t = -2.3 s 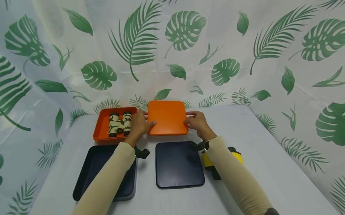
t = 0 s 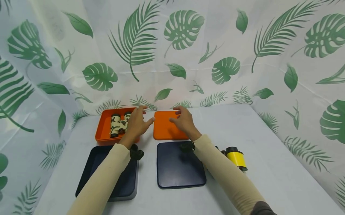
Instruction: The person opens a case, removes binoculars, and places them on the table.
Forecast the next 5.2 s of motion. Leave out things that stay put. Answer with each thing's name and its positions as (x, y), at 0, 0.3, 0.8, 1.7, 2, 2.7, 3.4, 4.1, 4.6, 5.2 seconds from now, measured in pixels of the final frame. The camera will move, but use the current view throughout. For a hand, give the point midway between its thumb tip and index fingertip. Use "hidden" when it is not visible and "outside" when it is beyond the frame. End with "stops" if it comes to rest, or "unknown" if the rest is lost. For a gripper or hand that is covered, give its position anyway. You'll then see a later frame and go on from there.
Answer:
camouflage binoculars: (122, 125) (122, 125) (122, 125) (121, 125) (121, 125) (121, 124) (121, 119) (128, 113) (141, 113) (159, 115)
left hand: (156, 112) (148, 111) (134, 111) (121, 115) (121, 116) (121, 117) (119, 111) (124, 106) (137, 106) (154, 108)
right hand: (177, 113) (166, 113) (151, 112) (131, 115) (130, 116) (133, 115) (136, 110) (144, 105) (157, 105) (175, 107)

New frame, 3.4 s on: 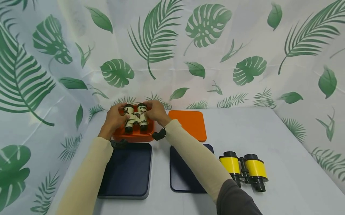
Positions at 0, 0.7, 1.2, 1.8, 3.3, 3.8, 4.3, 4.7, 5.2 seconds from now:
camouflage binoculars: (136, 118) (144, 112) (158, 113) (176, 117) (214, 123) (221, 124) (224, 126) stops
left hand: (134, 109) (140, 104) (152, 105) (171, 108) (209, 113) (216, 115) (220, 117) stops
right hand: (151, 109) (160, 104) (174, 105) (192, 108) (230, 115) (237, 117) (241, 119) stops

